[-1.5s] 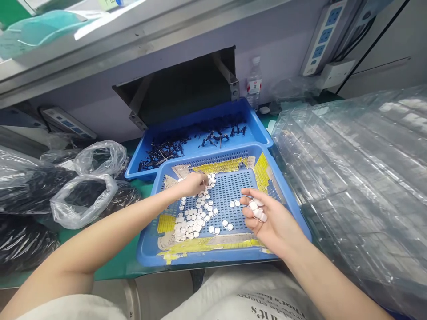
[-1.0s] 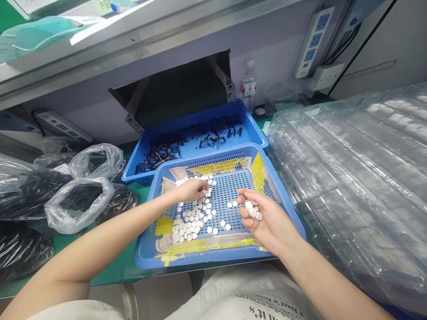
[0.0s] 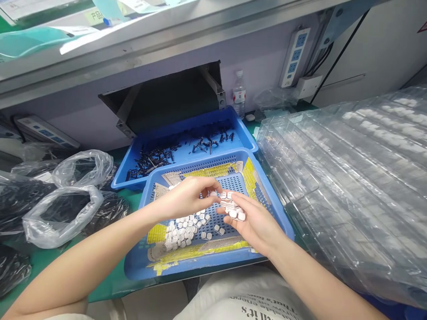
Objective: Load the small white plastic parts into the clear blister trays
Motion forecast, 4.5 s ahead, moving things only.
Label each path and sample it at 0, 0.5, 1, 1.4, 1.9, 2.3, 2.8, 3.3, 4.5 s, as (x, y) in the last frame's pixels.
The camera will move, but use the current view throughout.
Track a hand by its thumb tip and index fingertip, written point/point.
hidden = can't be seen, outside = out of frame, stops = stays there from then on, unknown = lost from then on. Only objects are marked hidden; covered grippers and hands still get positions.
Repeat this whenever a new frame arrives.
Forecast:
handful of small white plastic parts: (233, 209) (232, 210) (240, 210) (246, 212) (241, 213) (244, 209) (245, 210) (242, 211) outside
left hand: (215, 197)/(220, 197) (222, 202)/(224, 199) (214, 184)/(215, 187) (199, 195)/(197, 192) (221, 195)/(222, 186) (225, 179)/(229, 171) (196, 191)/(204, 190) (195, 188)/(201, 186) (232, 220)/(230, 228)
right hand: (230, 193)/(223, 191) (228, 195)/(221, 196) (231, 194)/(231, 196) (235, 192)/(238, 198) (233, 193)/(229, 190) (242, 189)/(234, 188) (239, 191)/(232, 186) (236, 194)/(231, 187) outside

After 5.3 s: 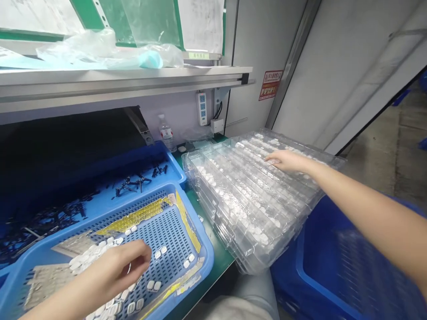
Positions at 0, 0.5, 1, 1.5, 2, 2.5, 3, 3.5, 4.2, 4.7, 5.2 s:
handful of small white plastic parts: hidden hidden hidden hidden (160, 261) (147, 267) (155, 248) (158, 248) (158, 246) (155, 245) (151, 249)
left hand: (150, 267)/(143, 276) (177, 219)/(173, 224) (165, 255)/(165, 245) (149, 292)/(154, 280) (140, 274)/(141, 279) (141, 269)/(144, 261) (129, 303)/(137, 295) (133, 277)/(133, 255) (119, 269)/(128, 265) (121, 240)/(127, 235) (133, 243)/(147, 237)
right hand: (273, 165)/(264, 165) (303, 187)/(296, 181) unknown

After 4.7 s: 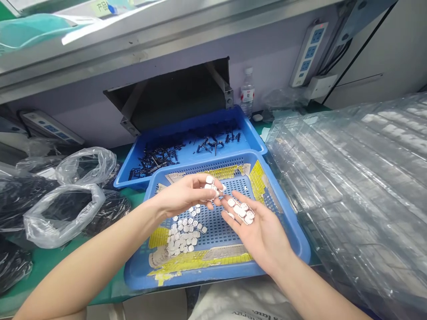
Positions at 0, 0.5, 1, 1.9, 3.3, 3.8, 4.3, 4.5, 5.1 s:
handful of small white plastic parts: (242, 210) (242, 212) (242, 217) (249, 216) outside outside hidden hidden hidden
left hand: (219, 193)/(223, 190) (233, 201)/(243, 200) (241, 197)/(251, 208) (196, 214)/(199, 203) unknown
right hand: (243, 196)/(234, 191) (240, 197)/(231, 195) (240, 199)/(235, 196) (244, 201)/(243, 199) outside outside unknown

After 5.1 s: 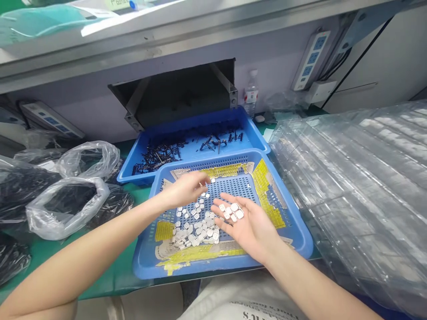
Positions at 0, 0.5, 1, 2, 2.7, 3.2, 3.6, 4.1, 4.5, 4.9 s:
handful of small white plastic parts: (232, 212) (234, 210) (232, 215) (238, 217) (247, 213) (250, 215) (249, 213) (247, 213) (319, 237) outside
left hand: (210, 194)/(213, 192) (207, 224)/(216, 221) (220, 208)/(220, 203) (214, 182)/(224, 193) (221, 185)/(229, 182) (194, 216)/(203, 207) (195, 206)/(200, 207) (201, 203)/(205, 200) (320, 223)/(306, 235) outside
right hand: (233, 197)/(223, 194) (238, 194)/(228, 192) (229, 199)/(223, 196) (236, 193)/(232, 205) (241, 194)/(238, 197) (243, 194)/(245, 202) (243, 194)/(244, 200) (243, 195)/(244, 197) (316, 198)/(313, 201) outside

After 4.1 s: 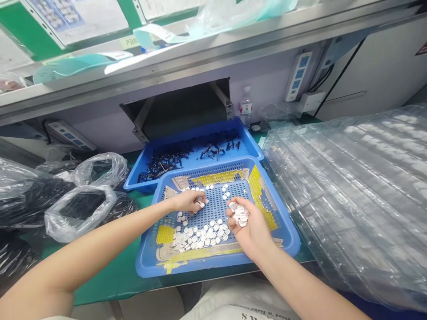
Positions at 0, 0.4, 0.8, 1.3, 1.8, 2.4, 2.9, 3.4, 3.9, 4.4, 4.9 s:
handful of small white plastic parts: (240, 214) (293, 230) outside (375, 131) hidden hidden hidden hidden hidden hidden hidden
left hand: (200, 207)/(203, 205) (293, 218)/(285, 229) outside (307, 149)/(301, 144) (216, 195)/(217, 189) (225, 236)/(235, 236) (233, 207)/(229, 210) (243, 192)/(248, 198) (238, 183)/(242, 187) (239, 184)/(247, 188) (232, 173)/(237, 175)
right hand: (235, 198)/(236, 200) (292, 197)/(287, 200) outside (369, 118)/(363, 121) (424, 176)/(388, 172) (321, 260)/(294, 228) (244, 198)/(243, 192) (246, 198)/(241, 194) (246, 197)/(239, 193) (246, 197)/(240, 194) (248, 197)/(235, 192)

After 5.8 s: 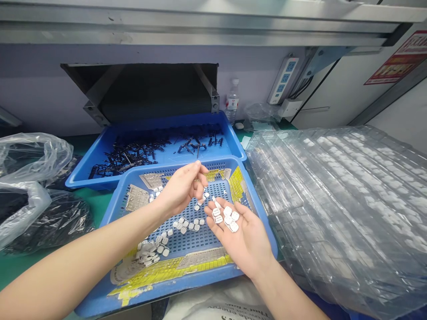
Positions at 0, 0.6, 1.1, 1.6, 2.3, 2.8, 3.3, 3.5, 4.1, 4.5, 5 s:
handful of small white plastic parts: (228, 217) (229, 219) (231, 219) (231, 219) (232, 223) (237, 226) (243, 225) (242, 223) (238, 219) (240, 219) (243, 221)
left hand: (202, 162)/(209, 173) (223, 205)/(221, 191) (220, 208)/(224, 200) (221, 209)/(224, 199) (228, 217)/(230, 215) (210, 189)/(222, 178) (203, 204)/(205, 202) (200, 210)/(200, 204) (235, 203)/(243, 189) (189, 204)/(187, 198) (215, 193)/(209, 188)
right hand: (231, 202)/(219, 199) (234, 201)/(221, 196) (236, 200)/(222, 194) (237, 200)/(222, 194) (238, 199)/(223, 192) (234, 201)/(235, 207) (236, 211)/(237, 200) (234, 208)/(239, 203) (239, 201)/(237, 196) (238, 204)/(240, 201) (239, 204)/(241, 203)

